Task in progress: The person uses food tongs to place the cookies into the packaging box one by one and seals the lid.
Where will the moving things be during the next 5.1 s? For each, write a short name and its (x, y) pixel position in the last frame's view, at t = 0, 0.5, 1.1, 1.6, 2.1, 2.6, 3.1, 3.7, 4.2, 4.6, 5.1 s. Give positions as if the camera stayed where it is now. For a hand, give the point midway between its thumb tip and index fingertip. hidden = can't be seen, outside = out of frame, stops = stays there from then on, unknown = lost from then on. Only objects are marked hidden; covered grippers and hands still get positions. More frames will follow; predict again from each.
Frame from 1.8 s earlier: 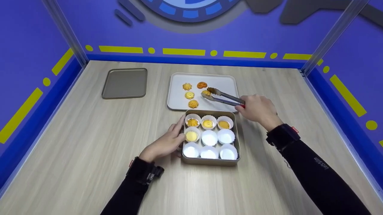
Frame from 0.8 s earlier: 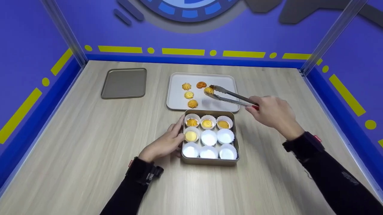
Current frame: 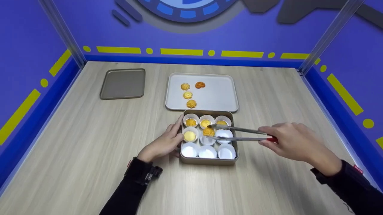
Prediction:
metal tongs with red handle: (248, 134) (245, 137) (244, 136) (245, 131) (236, 93) (223, 91) (220, 91) (220, 91) (226, 91) (237, 94) (256, 116)
brown pretzel-shaped cookie: (200, 85) (200, 85) (200, 85) (200, 85) (200, 85) (200, 85) (200, 85) (201, 85) (205, 83) (212, 85) (221, 109)
right hand: (261, 141) (259, 143) (258, 141) (258, 137) (248, 105) (233, 102) (229, 101) (230, 101) (236, 102) (251, 107) (271, 126)

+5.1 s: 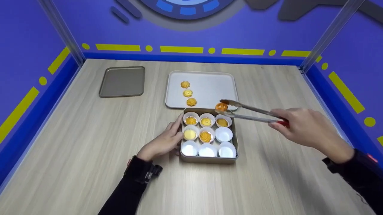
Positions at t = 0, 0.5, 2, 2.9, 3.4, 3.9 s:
metal tongs with red handle: (256, 114) (265, 127) (258, 129) stops
brown pretzel-shaped cookie: (221, 107) (225, 127) (223, 133) stops
right hand: (271, 124) (278, 134) (273, 136) stops

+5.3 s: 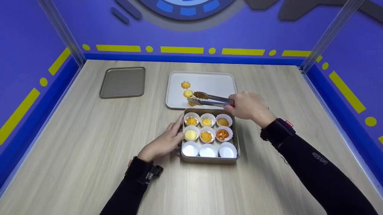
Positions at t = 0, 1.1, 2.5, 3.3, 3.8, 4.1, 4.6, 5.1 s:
metal tongs with red handle: (219, 101) (218, 101) (222, 100) (233, 124) (229, 144) (227, 146) stops
golden swirl cookie: (192, 102) (195, 98) (197, 96) (197, 119) (192, 144) (190, 146) (190, 147) (191, 151)
right hand: (230, 109) (230, 109) (235, 109) (246, 132) (244, 148) (241, 150) stops

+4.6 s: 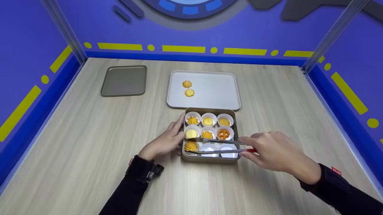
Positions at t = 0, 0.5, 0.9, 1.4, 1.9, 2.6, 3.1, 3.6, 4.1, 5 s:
metal tongs with red handle: (227, 146) (227, 146) (230, 132) (222, 97) (215, 97) (214, 97) (215, 97) (215, 97) (214, 97) (222, 97)
round yellow cookie: (190, 93) (190, 93) (190, 93) (190, 93) (190, 93) (191, 91) (192, 91) (192, 91) (191, 92) (198, 90)
right hand: (241, 150) (240, 151) (245, 137) (234, 109) (226, 107) (225, 106) (225, 107) (225, 107) (224, 106) (234, 106)

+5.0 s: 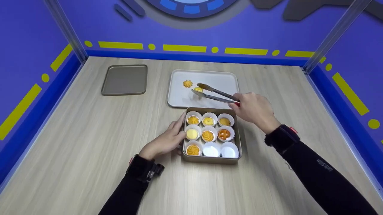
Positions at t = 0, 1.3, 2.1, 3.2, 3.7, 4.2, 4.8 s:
metal tongs with red handle: (223, 97) (248, 143) (247, 148) (248, 143) (235, 98) (215, 92) (207, 88)
round yellow cookie: (199, 90) (210, 141) (211, 148) stops
right hand: (235, 106) (263, 149) (263, 152) (263, 148) (248, 110) (226, 102) (218, 98)

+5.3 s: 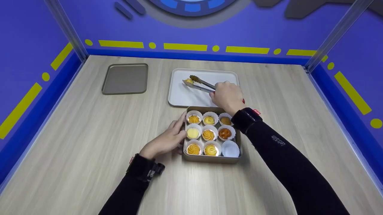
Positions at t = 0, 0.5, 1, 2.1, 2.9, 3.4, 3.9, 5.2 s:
metal tongs with red handle: (207, 87) (208, 87) (218, 87) (260, 118) (271, 135) (270, 136) (268, 136) (267, 133)
golden flower-shaped cookie: (189, 81) (189, 81) (196, 80) (222, 113) (231, 143) (231, 146) (230, 147) (229, 152)
right hand: (217, 96) (218, 97) (227, 97) (274, 125) (287, 138) (285, 140) (281, 139) (282, 137)

